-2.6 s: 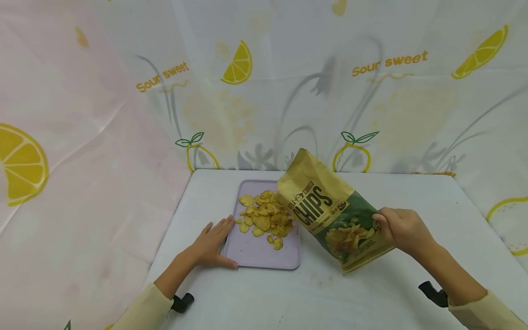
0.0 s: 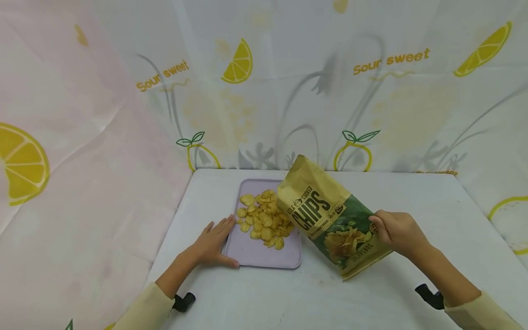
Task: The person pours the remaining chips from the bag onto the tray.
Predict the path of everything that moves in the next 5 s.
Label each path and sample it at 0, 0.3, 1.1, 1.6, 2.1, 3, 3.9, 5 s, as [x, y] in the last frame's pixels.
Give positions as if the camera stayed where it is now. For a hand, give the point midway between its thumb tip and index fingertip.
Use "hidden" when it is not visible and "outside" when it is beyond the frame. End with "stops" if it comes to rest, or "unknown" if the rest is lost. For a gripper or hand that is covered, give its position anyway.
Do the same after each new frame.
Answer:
yellow and green chips bag: [330, 216] [331, 211] [330, 208] [330, 212] [333, 209] [321, 203] [339, 192] [347, 198]
right hand: [373, 226] [375, 224] [377, 224] [374, 226] [385, 232] [373, 239] [369, 212] [365, 225]

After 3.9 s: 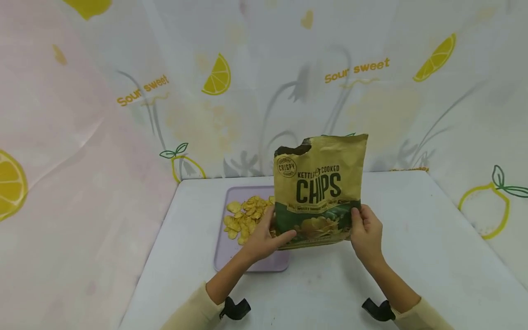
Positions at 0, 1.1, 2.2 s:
yellow and green chips bag: [318, 192] [326, 197] [337, 216]
left hand: [287, 217] [292, 214] [313, 228]
right hand: [347, 209] [345, 222] [352, 226]

